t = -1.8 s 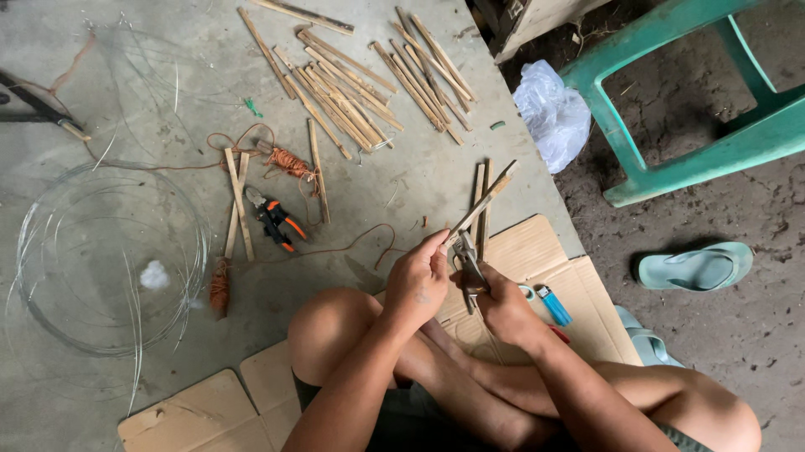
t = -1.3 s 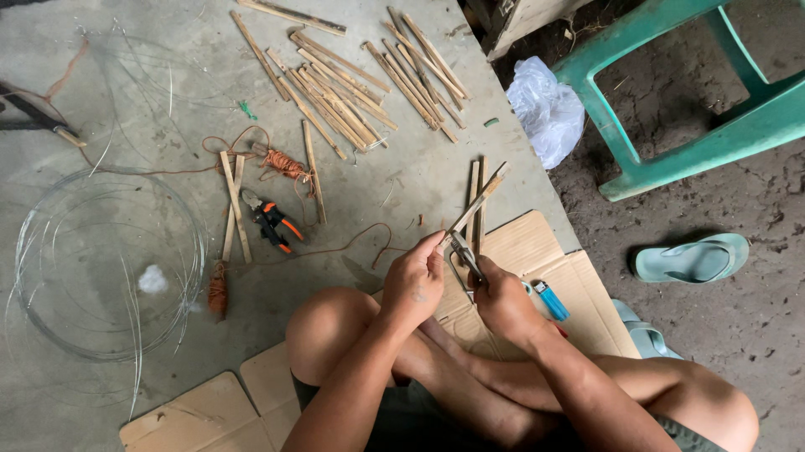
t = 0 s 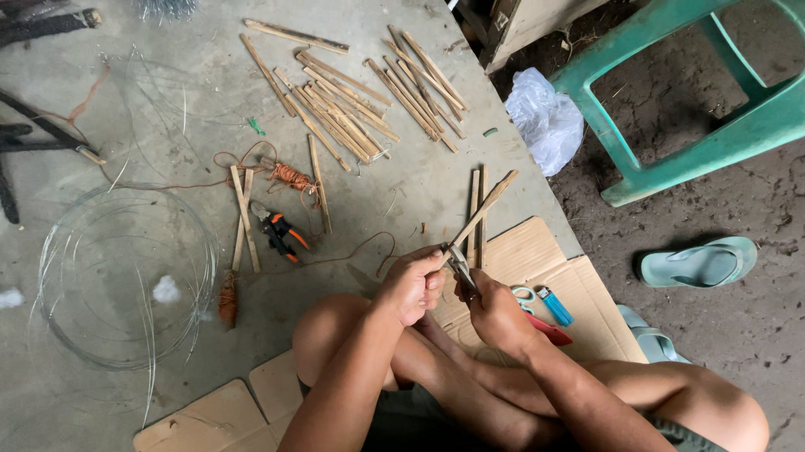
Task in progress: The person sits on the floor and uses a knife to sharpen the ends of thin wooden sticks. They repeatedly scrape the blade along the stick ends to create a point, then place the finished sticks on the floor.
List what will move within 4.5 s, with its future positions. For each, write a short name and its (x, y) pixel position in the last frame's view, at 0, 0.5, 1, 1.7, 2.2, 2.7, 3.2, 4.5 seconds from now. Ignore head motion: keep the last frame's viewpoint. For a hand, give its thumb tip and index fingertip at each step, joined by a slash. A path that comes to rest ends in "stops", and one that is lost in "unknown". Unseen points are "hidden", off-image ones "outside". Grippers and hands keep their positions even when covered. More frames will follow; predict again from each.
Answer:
thin wooden stick: (473, 222) (436, 198) (448, 212) (498, 231) (508, 235) (496, 245) (487, 250) (512, 277)
grey metal pliers: (463, 276) (452, 296) (455, 317) stops
red utility knife: (546, 329) (546, 329) (517, 311) (783, 293) outside (708, 263) (681, 271) (712, 257)
left hand: (438, 250)/(438, 261) (423, 231)/(430, 228) (427, 245)/(447, 244) (482, 254)/(491, 254) (497, 263)/(495, 240) (484, 274)/(484, 252) (478, 276)/(476, 256) (507, 286)/(519, 288)
right hand: (478, 297)/(462, 285) (461, 339)/(457, 320) (499, 321)/(514, 290) (540, 262)/(543, 245) (528, 254)/(543, 258) (522, 242)/(538, 247) (511, 256)/(525, 255) (557, 232)/(547, 243)

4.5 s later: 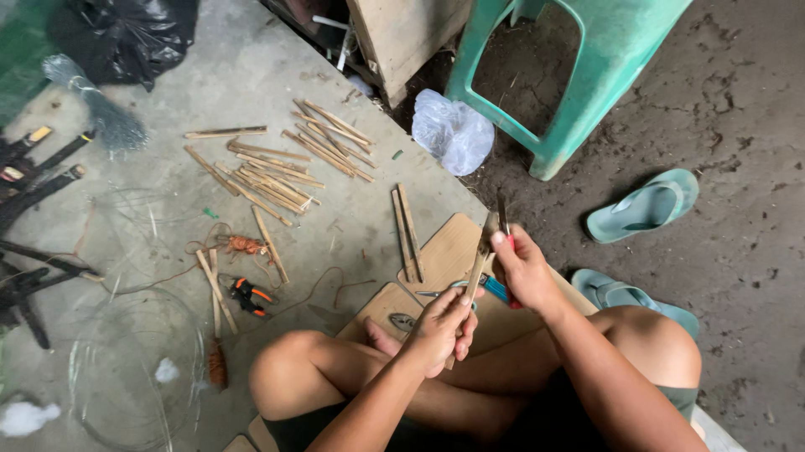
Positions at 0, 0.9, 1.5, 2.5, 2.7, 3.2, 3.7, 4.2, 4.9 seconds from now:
thin wooden stick: (470, 289) (488, 321) (444, 283) (441, 288) (439, 291) (442, 295) (446, 305) (439, 300) (441, 308)
red utility knife: (508, 242) (537, 224) (462, 290) (464, 278) (473, 260) (464, 271) (484, 251) (481, 260) (460, 279)
left hand: (466, 298)/(482, 297) (466, 329)/(489, 314) (446, 294)/(447, 263) (435, 278)/(449, 266) (433, 274)/(448, 270) (440, 277)/(457, 280) (451, 294)/(462, 271) (435, 282)/(455, 269) (436, 289)/(450, 264)
right hand: (499, 236)/(497, 248) (511, 221)/(522, 226) (464, 294)/(473, 287) (459, 282)/(468, 274) (470, 263)/(473, 258) (460, 280)/(472, 270) (490, 244)/(501, 242) (481, 268)/(478, 255) (461, 284)/(476, 276)

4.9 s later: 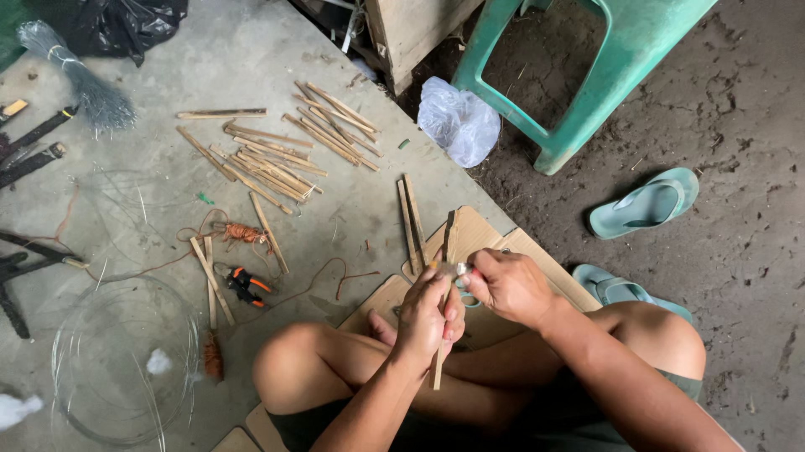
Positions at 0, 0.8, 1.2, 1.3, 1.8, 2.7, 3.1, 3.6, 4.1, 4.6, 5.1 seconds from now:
thin wooden stick: (445, 299) (459, 282) (456, 284) (456, 285) (463, 282) (455, 285) (470, 306) (455, 287) (455, 293) (456, 297) (460, 307)
red utility knife: (469, 270) (483, 260) (487, 249) (489, 247) (541, 200) (493, 243) (545, 205) (509, 231) (490, 255) (496, 246) (518, 240)
left hand: (441, 279)/(454, 254) (452, 259)/(467, 265) (451, 258)/(469, 263) (447, 260)/(465, 260) (456, 259)/(480, 240) (449, 258)/(465, 259) (456, 278)/(485, 265) (448, 263)/(470, 247) (460, 267)/(468, 279) (463, 273)/(474, 259) (460, 275)/(471, 265)
right hand: (466, 275)/(481, 267) (471, 265)/(489, 261) (479, 255)/(496, 249) (476, 254)/(491, 247) (537, 207)/(548, 219) (480, 252)/(497, 246) (551, 202)/(559, 207) (502, 237)/(512, 236) (474, 267)/(494, 256) (488, 246)/(501, 239) (512, 243)/(527, 246)

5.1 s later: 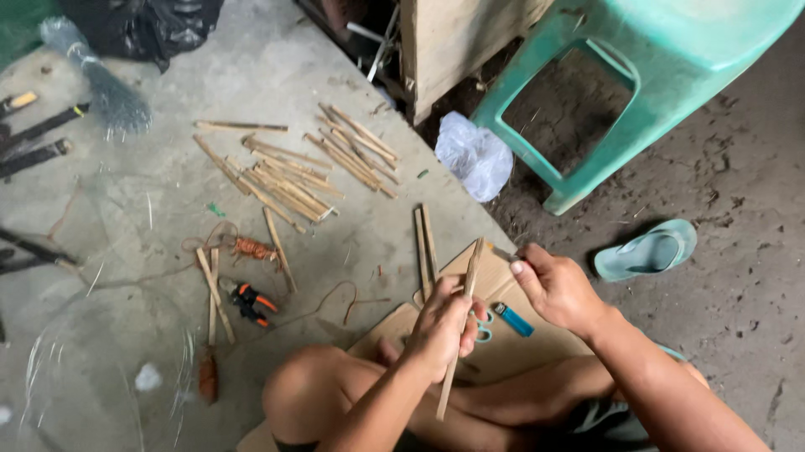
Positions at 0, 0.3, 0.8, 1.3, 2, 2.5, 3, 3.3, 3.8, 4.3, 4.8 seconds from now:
thin wooden stick: (460, 326) (460, 318) (467, 337) (463, 333) (467, 305) (467, 314) (485, 356) (471, 313) (499, 358) (473, 320) (482, 329)
red utility knife: (518, 264) (497, 271) (539, 233) (501, 273) (504, 279) (502, 267) (594, 211) (517, 276) (562, 221) (512, 273) (571, 241)
left hand: (462, 295)/(473, 285) (473, 277)/(480, 283) (481, 302)/(492, 287) (477, 295)/(486, 278) (465, 288)/(478, 278) (472, 294)/(481, 268) (483, 323)/(488, 306) (478, 292)/(487, 278) (520, 338)/(533, 321) (484, 300)/(492, 281) (491, 310)/(500, 291)
right hand: (513, 267)/(525, 271) (484, 279)/(504, 274) (541, 230)/(554, 241) (490, 284)/(514, 279) (495, 286)/(503, 278) (491, 273)/(511, 269) (568, 213)/(579, 221) (509, 277)/(522, 277) (549, 222)/(565, 229) (501, 282)/(520, 276) (571, 230)/(556, 237)

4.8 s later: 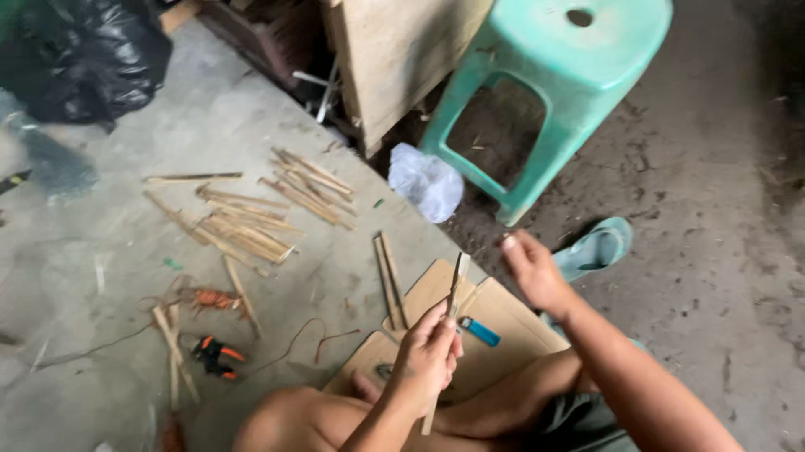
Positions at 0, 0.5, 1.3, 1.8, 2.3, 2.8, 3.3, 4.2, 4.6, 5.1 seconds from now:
thin wooden stick: (444, 342) (466, 298) (431, 307) (447, 322) (428, 330) (439, 383) (430, 342) (431, 339) (428, 343) (442, 372)
red utility knife: (513, 245) (514, 223) (462, 266) (505, 239) (466, 272) (478, 241) (463, 296) (491, 270) (462, 289) (501, 226)
left hand: (449, 322)/(456, 302) (454, 314)/(476, 301) (428, 314)/(435, 290) (443, 336)/(453, 311) (434, 306)/(443, 292) (454, 331)/(458, 334) (439, 313)/(450, 310) (441, 319)/(440, 289) (440, 319)/(446, 294) (456, 341)/(465, 329)
right hand: (511, 235)/(500, 244) (498, 214)/(497, 232) (448, 275)/(469, 270) (491, 239)/(481, 244) (450, 279)/(460, 269) (473, 239)/(489, 237) (453, 306)/(470, 298) (483, 274)/(492, 276) (452, 299)/(467, 291) (487, 229)/(504, 231)

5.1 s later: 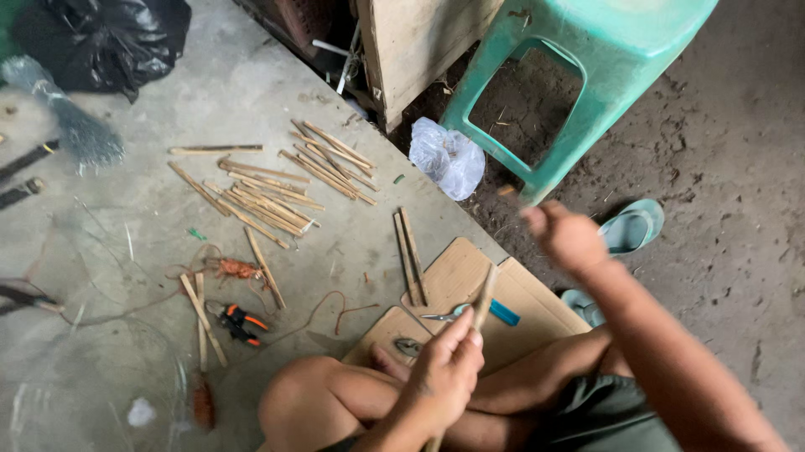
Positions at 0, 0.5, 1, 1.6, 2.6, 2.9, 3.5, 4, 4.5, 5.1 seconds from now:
thin wooden stick: (464, 357) (445, 331) (444, 332) (441, 342) (461, 349) (463, 332) (453, 306) (475, 331) (494, 348) (444, 300)
red utility knife: (533, 213) (483, 284) (504, 266) (494, 243) (537, 218) (510, 248) (482, 292) (541, 227) (524, 204) (472, 290)
left hand: (481, 327)/(490, 316) (454, 301)/(467, 296) (454, 306)/(465, 293) (463, 308)/(460, 328) (463, 321)/(481, 303) (463, 307)/(484, 303) (457, 308)/(469, 297) (481, 348)/(483, 302) (497, 359)/(498, 315) (443, 297)/(454, 295)
right hand: (519, 216)/(536, 220) (473, 295)/(494, 288) (494, 268)/(512, 266) (493, 237)/(506, 234) (521, 216)/(528, 225) (489, 251)/(485, 253) (473, 299)/(484, 290) (534, 222)/(538, 239) (514, 203)/(523, 214) (465, 292)/(481, 289)

